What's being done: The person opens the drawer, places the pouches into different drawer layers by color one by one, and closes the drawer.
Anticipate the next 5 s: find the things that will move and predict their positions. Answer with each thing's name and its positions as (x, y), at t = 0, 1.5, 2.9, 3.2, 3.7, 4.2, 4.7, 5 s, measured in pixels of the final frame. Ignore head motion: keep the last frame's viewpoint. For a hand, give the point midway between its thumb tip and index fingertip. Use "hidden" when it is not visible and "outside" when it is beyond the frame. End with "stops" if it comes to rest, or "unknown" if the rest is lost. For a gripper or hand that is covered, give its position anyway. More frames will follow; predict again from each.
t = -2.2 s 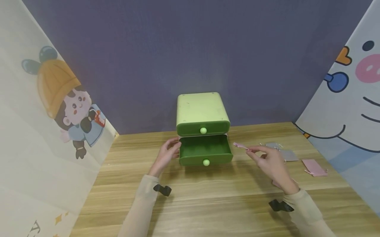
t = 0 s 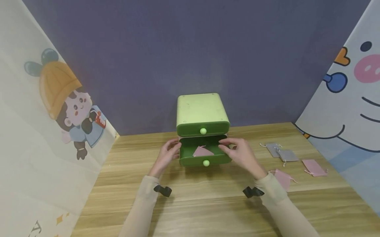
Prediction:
pink drawstring pouch: (283, 179) (283, 179) (283, 179) (276, 181) (276, 180) (276, 179) (268, 174) (262, 170)
right hand: (221, 146) (250, 159) (281, 173) (281, 173) (282, 172) (282, 173) (272, 167) (266, 163)

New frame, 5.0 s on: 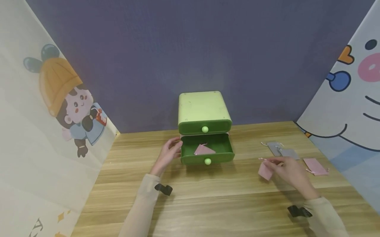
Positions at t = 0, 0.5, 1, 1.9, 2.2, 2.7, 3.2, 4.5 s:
pink drawstring pouch: (266, 170) (259, 164) (252, 158) (232, 147) (225, 145) (220, 145) (209, 150) (209, 150)
right hand: (269, 162) (262, 157) (257, 151) (237, 141) (232, 139) (224, 138) (220, 140) (241, 143)

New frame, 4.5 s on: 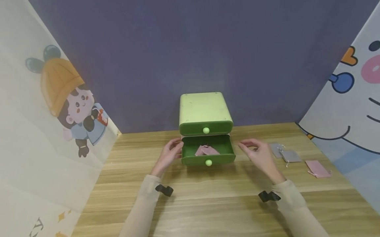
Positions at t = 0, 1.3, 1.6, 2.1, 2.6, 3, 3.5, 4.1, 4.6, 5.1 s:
pink drawstring pouch: (318, 169) (318, 169) (318, 169) (318, 169) (317, 168) (316, 167) (315, 167) (314, 167) (312, 166) (308, 164)
right hand: (242, 144) (273, 155) (278, 157) (289, 160) (300, 163) (313, 165) (323, 170) (320, 172) (319, 170) (316, 167)

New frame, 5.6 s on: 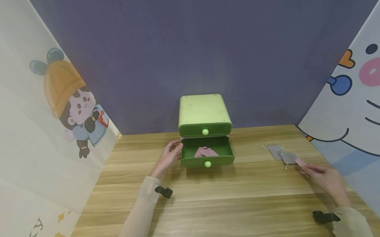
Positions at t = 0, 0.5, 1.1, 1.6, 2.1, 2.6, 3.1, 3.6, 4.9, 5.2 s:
pink drawstring pouch: (302, 163) (296, 160) (286, 158) (277, 156) (270, 154) (263, 152) (253, 150) (240, 147) (213, 151) (212, 146)
right hand: (310, 167) (305, 166) (294, 165) (285, 163) (277, 161) (270, 158) (260, 155) (248, 153) (222, 147) (220, 154)

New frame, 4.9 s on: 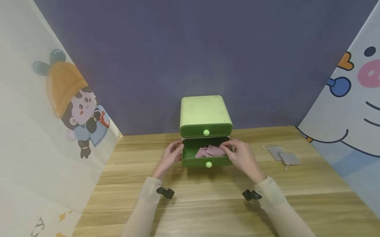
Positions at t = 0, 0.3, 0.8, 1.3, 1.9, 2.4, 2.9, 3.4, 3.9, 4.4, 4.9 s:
green drawer with round knob: (208, 155) (208, 155) (208, 155) (208, 152) (208, 151) (207, 150) (207, 149) (207, 148) (207, 147) stops
right hand: (223, 148) (221, 154) (211, 168) (209, 163) (210, 161) (210, 159) (210, 156) (209, 153) (209, 151) (209, 150) (209, 148)

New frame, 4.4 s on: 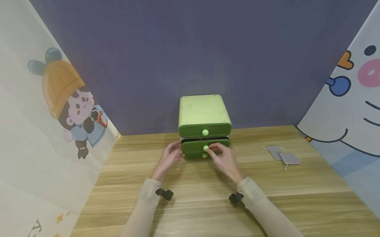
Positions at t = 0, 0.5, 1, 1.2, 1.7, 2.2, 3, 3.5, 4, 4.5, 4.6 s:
green drawer with round knob: (204, 156) (204, 156) (204, 156) (204, 156) (204, 154) (205, 155) (205, 157) (206, 159) (206, 161) (206, 164) (206, 165)
right hand: (208, 150) (208, 148) (208, 150) (206, 156) (205, 157) (206, 157) (206, 162) (207, 167) (208, 172) (208, 175) (208, 176)

